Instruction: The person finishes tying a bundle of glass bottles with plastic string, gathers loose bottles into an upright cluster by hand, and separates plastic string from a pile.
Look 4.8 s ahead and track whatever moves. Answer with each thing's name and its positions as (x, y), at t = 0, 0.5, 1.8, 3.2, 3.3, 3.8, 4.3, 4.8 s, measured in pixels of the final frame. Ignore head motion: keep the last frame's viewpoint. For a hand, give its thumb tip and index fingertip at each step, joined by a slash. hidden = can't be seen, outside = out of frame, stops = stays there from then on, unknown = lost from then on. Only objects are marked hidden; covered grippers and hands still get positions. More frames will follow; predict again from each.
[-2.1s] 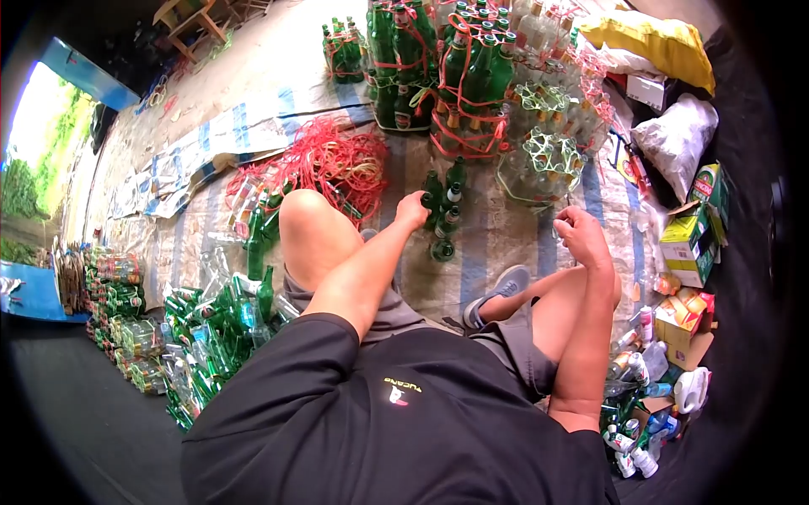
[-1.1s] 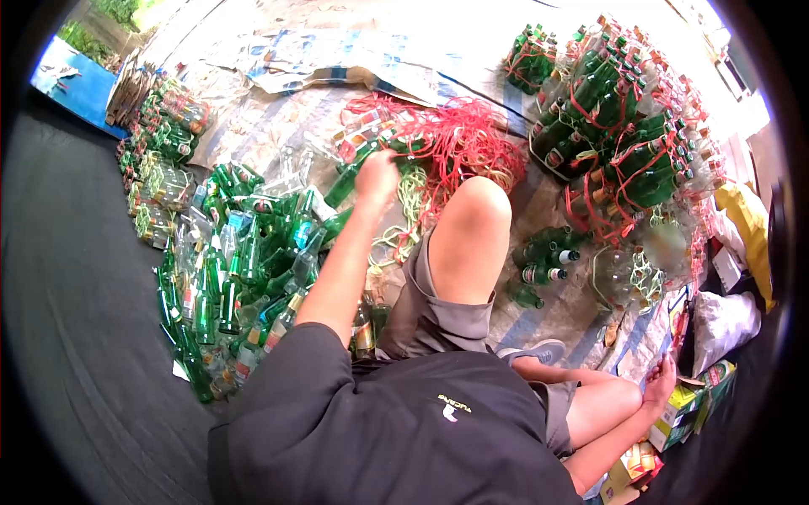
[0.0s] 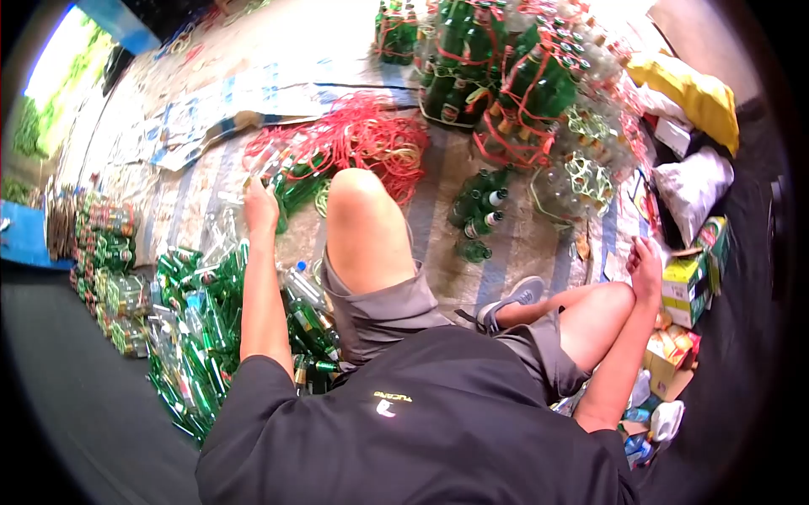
green glass bottle: (276, 212) (439, 147) (467, 229) (456, 235) stops
green glass bottle: (269, 222) (269, 222) (269, 222) (269, 222) (269, 222) (274, 231) (320, 205) (562, 102)
left hand: (271, 186)/(262, 178) (444, 119)/(433, 103) (462, 227)/(471, 210) (281, 187)/(276, 176) (283, 186)/(277, 176) (301, 212)/(296, 203) (307, 206)/(295, 197) (544, 111)/(557, 75)
right hand: (639, 239)/(636, 237) (611, 223)/(608, 224) (599, 251)/(598, 252) (583, 235)/(582, 237) (582, 234)/(583, 236) (576, 235)/(577, 238) (577, 232)/(576, 233) (565, 142)/(580, 102)

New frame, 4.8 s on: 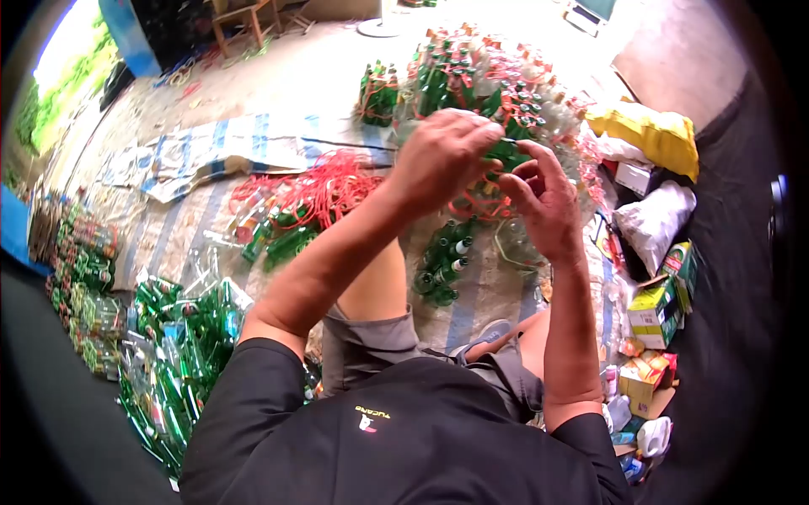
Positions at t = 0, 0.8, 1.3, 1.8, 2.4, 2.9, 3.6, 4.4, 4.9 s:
green glass bottle: (501, 150) (524, 247) (478, 249) (470, 254) (470, 245) stops
green glass bottle: (356, 243) (356, 243) (356, 243) (356, 243) (356, 243) (356, 243) (340, 213) hidden hidden
left hand: (489, 159)/(497, 132) (460, 189)/(459, 177) (466, 203)/(466, 192) (466, 202)/(467, 193) (336, 119)/(337, 116) (339, 206)/(314, 208) (334, 210)/(332, 198) (374, 257)/(372, 263) (359, 289)/(354, 297)
right hand: (502, 178)/(516, 149) (545, 222)/(556, 228) (493, 229)/(503, 231) (482, 243)/(491, 237) (560, 224)/(558, 218) (569, 270)/(567, 272) (561, 263)/(560, 266) (664, 242)/(663, 237) (616, 385)/(614, 389)

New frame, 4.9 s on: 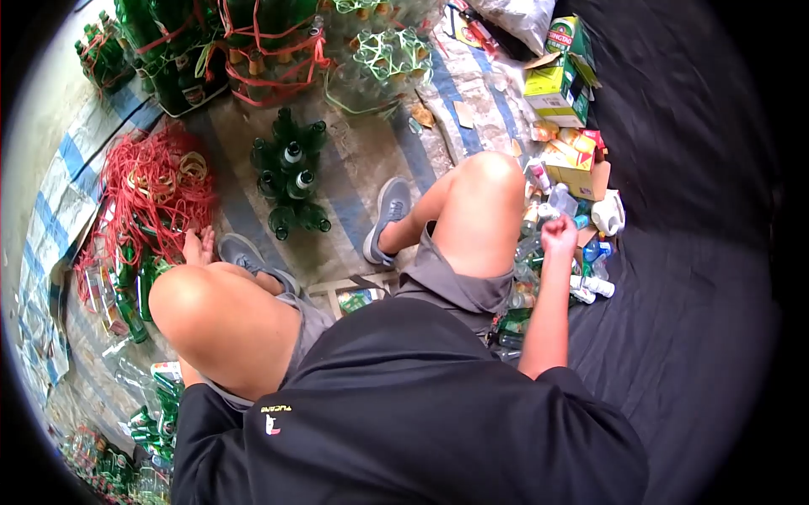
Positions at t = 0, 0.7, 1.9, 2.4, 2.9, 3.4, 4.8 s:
green glass bottle: hidden hidden (299, 240) (401, 274) (387, 272) (374, 272) (332, 157)
left hand: (233, 273)/(236, 280) (173, 310)/(184, 309) (51, 291)/(63, 337) (391, 325)/(344, 365) (185, 279)/(201, 208) (247, 197)/(251, 187) (130, 162)/(123, 141)
right hand: (564, 212)/(564, 218) (584, 139)/(586, 144) (347, 228)/(335, 212) (313, 327)/(352, 232) (362, 310)/(358, 217) (434, 242)/(343, 155) (321, 169)/(330, 151)

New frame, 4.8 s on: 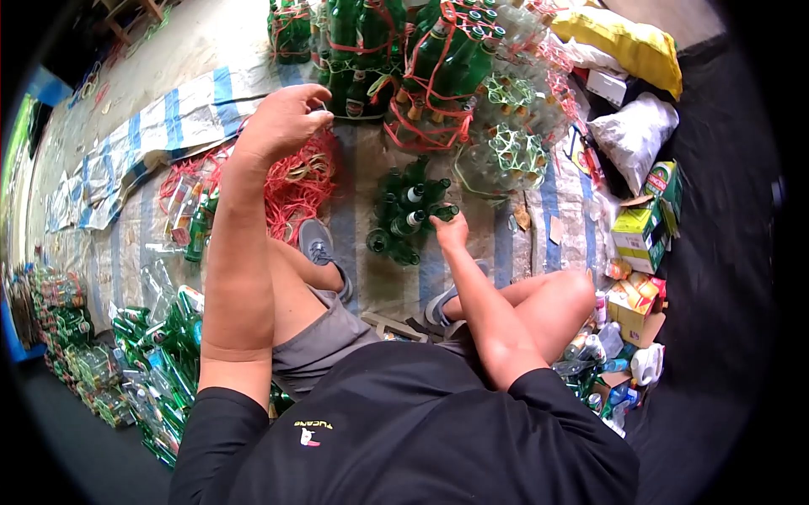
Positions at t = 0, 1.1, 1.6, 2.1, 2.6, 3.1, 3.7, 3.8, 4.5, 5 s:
green glass bottle: hidden (222, 228) (223, 225) (232, 242) (184, 161) (565, 295) (455, 257) (444, 254) (426, 249) (429, 245)
left hand: (327, 114)/(325, 98) (214, 256)/(214, 253) (224, 222)/(221, 212) (242, 245)/(226, 236) (204, 176)/(176, 154) (521, 304)/(555, 248) (412, 191)/(414, 167) (405, 192)/(408, 170) (397, 193)/(401, 171) (390, 189)/(392, 167)
right hand: (431, 217)/(443, 207) (578, 200)/(579, 189) (564, 227)/(563, 223) (558, 231)/(557, 228) (557, 199)/(552, 186) (613, 314)/(618, 298) (465, 244)/(475, 239) (453, 244)/(462, 241) (434, 250)/(441, 236) (436, 249)/(442, 235)

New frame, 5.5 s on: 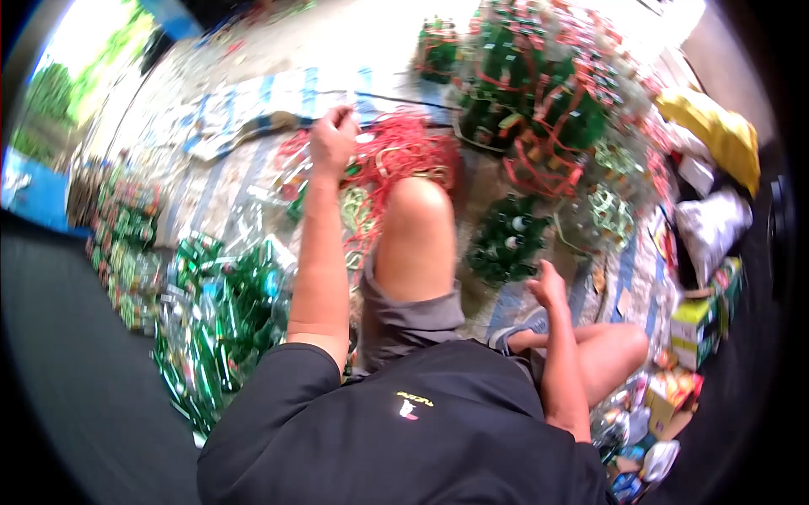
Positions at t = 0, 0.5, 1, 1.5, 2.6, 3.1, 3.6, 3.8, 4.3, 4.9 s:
length of red plastic string: hidden (369, 262) (370, 252) (281, 221) (722, 136) (664, 135) (575, 188) (577, 31) (577, 197) (504, 325)
left hand: (354, 115)/(354, 112) (362, 275)/(355, 266) (363, 280)/(362, 283) (239, 250)/(248, 255) (595, 134)/(587, 124) (393, 127)/(393, 133) (313, 44)/(313, 51) (267, 51)/(266, 60) (338, 151)/(337, 140) (381, 218)/(385, 223)
right hand: (532, 283)/(542, 260) (651, 277)/(653, 271) (640, 277)/(638, 274) (644, 279)/(642, 273) unknown

